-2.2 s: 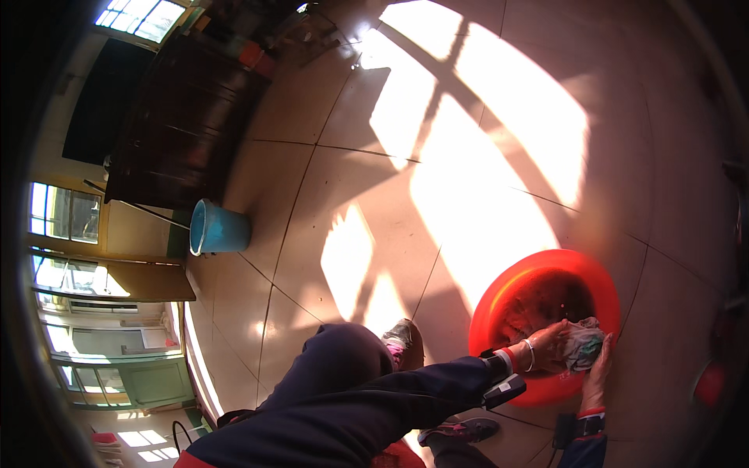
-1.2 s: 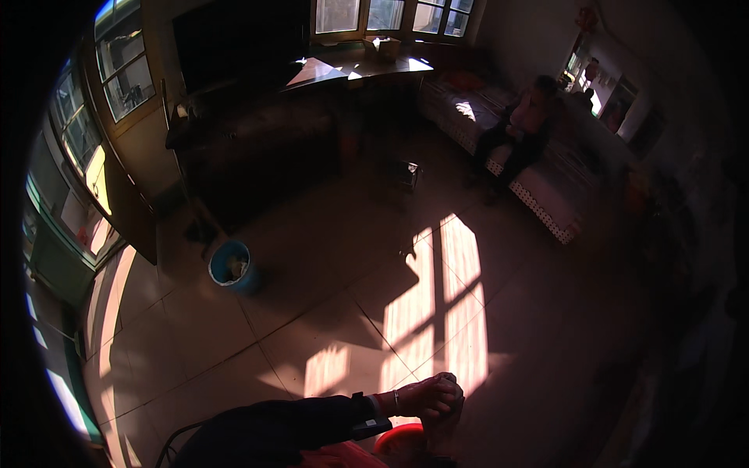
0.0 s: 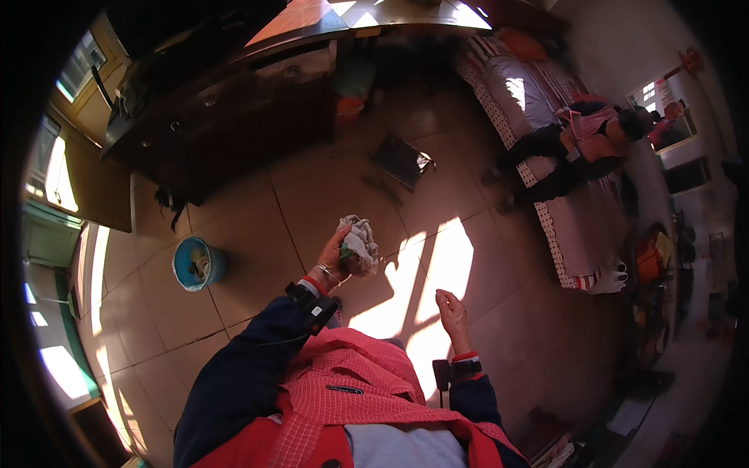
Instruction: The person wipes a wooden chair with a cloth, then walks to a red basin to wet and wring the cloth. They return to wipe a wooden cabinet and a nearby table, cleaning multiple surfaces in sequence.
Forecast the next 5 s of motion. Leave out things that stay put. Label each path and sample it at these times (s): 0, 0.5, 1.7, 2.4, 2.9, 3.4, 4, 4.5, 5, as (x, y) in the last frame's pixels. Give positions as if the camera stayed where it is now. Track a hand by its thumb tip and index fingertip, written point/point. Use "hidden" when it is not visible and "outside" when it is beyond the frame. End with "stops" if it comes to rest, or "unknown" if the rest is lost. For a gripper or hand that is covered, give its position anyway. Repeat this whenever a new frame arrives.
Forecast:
white and green cleaning cloth: (358, 245) (359, 163) (367, 131) (355, 131) (349, 120) (342, 106) (320, 44) (318, 30) (317, 35)
plastic-covered green basin stacked on an orange box: (353, 84) (353, 84) (353, 84) (349, 77) (351, 77) (352, 68) stops
left hand: (347, 225)/(363, 228) (341, 148)/(360, 149) (361, 123)/(367, 125) (355, 121)/(355, 125) (347, 108)/(350, 109) (326, 101)/(341, 98) (312, 102)/(312, 102) stops
right hand: (437, 294)/(437, 291) (429, 194)/(429, 196) (384, 188)/(384, 191) (357, 97)/(362, 100) (358, 92)/(365, 95) (342, 111)/(339, 102) (324, 55)/(322, 46) (322, 37)/(318, 33) (320, 44)/(317, 39)

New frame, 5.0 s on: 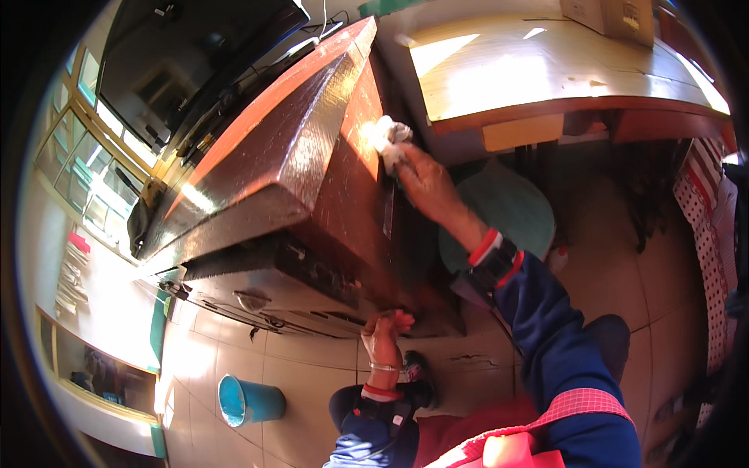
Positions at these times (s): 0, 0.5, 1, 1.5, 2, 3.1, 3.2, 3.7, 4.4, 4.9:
white and green cleaning cloth: (390, 140) (391, 74) (399, 163) (381, 45) (393, 55) (355, 162) (353, 159) (378, 71) (414, 201) (416, 152)
left hand: (388, 314)/(396, 312) (397, 334)/(401, 330) (393, 321)/(401, 322) (399, 333)/(399, 332) (393, 336)/(397, 336) (387, 322)/(394, 321) (387, 322)/(394, 321) (389, 321)/(398, 318) (386, 312)/(394, 309) (387, 316)/(394, 313)
right hand: (399, 166)/(394, 149) (391, 81)/(385, 75) (419, 171)/(407, 163) (375, 72)/(374, 53) (389, 59)/(394, 42) (357, 226)/(340, 178) (357, 216)/(341, 172) (372, 113)/(362, 107) (409, 251)/(404, 237) (410, 174)/(401, 167)

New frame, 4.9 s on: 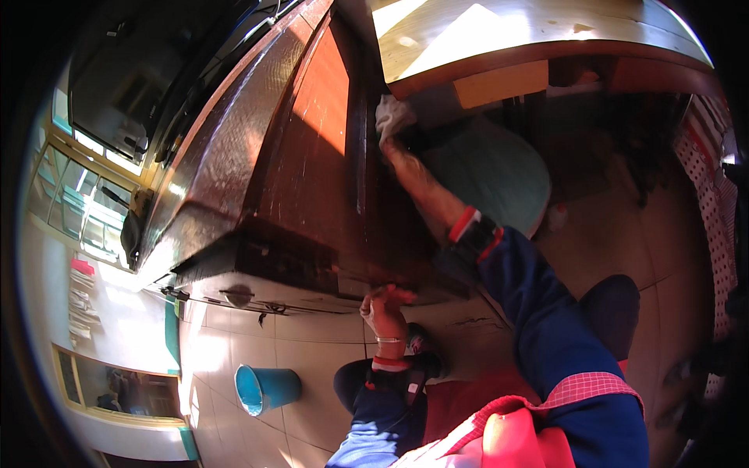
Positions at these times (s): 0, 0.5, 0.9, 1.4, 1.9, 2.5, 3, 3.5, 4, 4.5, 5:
white and green cleaning cloth: (393, 117) (409, 108) (419, 153) (398, 160) (443, 234) (462, 295) (450, 297) (467, 331) (449, 273) (460, 311) (474, 318)
plastic-covered green basin stacked on an orange box: (491, 181) (491, 181) (491, 181) (491, 181) (491, 181) (491, 181) (491, 181) (491, 181) (491, 181) (491, 181) (492, 197)
left hand: (381, 291)/(389, 287) (382, 303)/(396, 302) (383, 290)/(394, 285) (380, 278)/(392, 273) (379, 281)/(393, 273) (402, 280)/(412, 276) (444, 295)/(447, 292) (463, 320)/(456, 308) (457, 331)/(447, 322) (448, 310)/(445, 300) (454, 313)/(461, 305)
right hand: (388, 142)/(379, 134) (403, 104)/(397, 100) (408, 177)/(406, 168) (414, 215)/(401, 215) (436, 254)/(434, 248) (459, 293)/(457, 295) (448, 319)/(450, 310) (477, 328)/(473, 313) (446, 285)/(450, 266) (480, 285)/(470, 283) (496, 253)/(493, 252)

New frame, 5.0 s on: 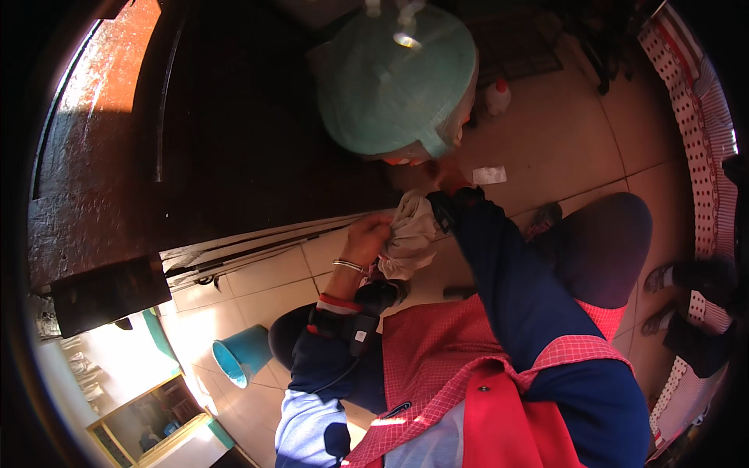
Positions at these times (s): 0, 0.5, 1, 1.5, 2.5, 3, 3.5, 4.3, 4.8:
white and green cleaning cloth: (410, 234) (418, 243) (417, 270) (463, 278) (495, 249) (500, 214) (482, 183) (239, 147) (372, 187)
plastic-covered green basin stacked on an orange box: (398, 82) (420, 112) (474, 150) (540, 178) (641, 184) (645, 191) stops
left hand: (384, 232)/(392, 221) (406, 223)/(412, 222) (413, 253)/(413, 251) (464, 264)/(464, 260) (490, 237)/(490, 230) (500, 194)/(493, 193) (460, 167)/(467, 161) (281, 209)/(291, 197) (274, 237)/(279, 228)
right hand: (427, 148)/(423, 148) (459, 176)/(457, 175) (515, 196)/(509, 192) (567, 222)/(560, 218) (603, 266)/(596, 263) (557, 220)/(548, 215) (483, 181)/(479, 158) (236, 178)/(232, 144) (362, 184)/(356, 182)

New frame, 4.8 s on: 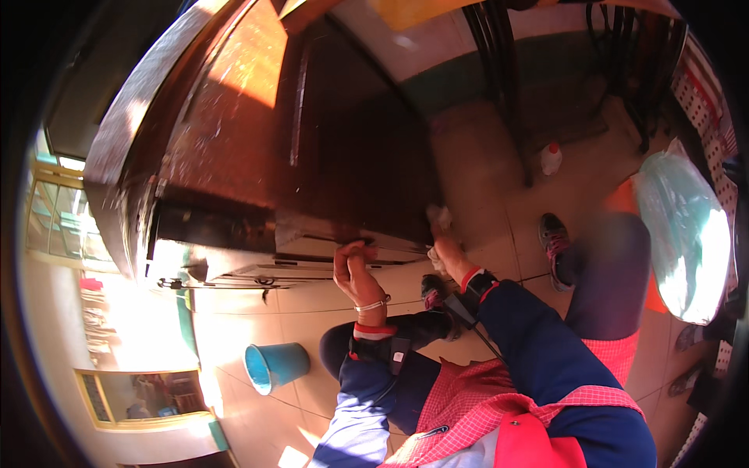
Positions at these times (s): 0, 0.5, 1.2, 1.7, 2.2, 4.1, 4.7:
white and green cleaning cloth: (439, 228) (399, 160) (382, 159) (368, 102) (412, 129) hidden (434, 166)
left hand: (353, 249)/(359, 243) (349, 263)/(351, 253) (353, 265)/(356, 256) (334, 279)/(325, 270) (341, 273)/(326, 264) (347, 267)/(338, 264) (357, 266)/(344, 252)
right hand: (431, 225)/(425, 222) (377, 191)/(370, 164) (368, 195)/(363, 171) (328, 109)/(328, 95) (387, 120)/(389, 119) (397, 101)/(397, 94) (433, 166)/(432, 166)

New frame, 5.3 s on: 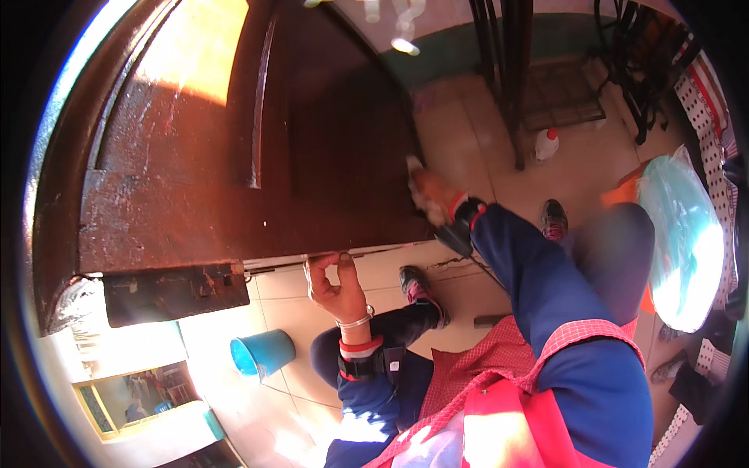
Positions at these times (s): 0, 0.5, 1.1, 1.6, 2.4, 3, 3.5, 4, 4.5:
white and green cleaning cloth: (421, 187) (432, 200) (419, 221) (268, 143) (359, 272) (139, 318) (138, 265) stops
left hand: (342, 255)/(339, 257) (340, 253)/(337, 253) (348, 248)/(341, 246) (344, 254)/(339, 247) (349, 287)/(356, 260) (143, 291)/(125, 287) (238, 237)/(173, 231) (139, 281)/(140, 274) (138, 280)/(134, 273)
right hand: (409, 179)/(412, 187) (420, 202)/(419, 206) (406, 206)/(403, 205) (280, 243)/(268, 175) (381, 318)/(365, 276) (463, 256)/(455, 239) (474, 254)/(469, 238) (482, 251)/(478, 236) (477, 253)/(475, 238)

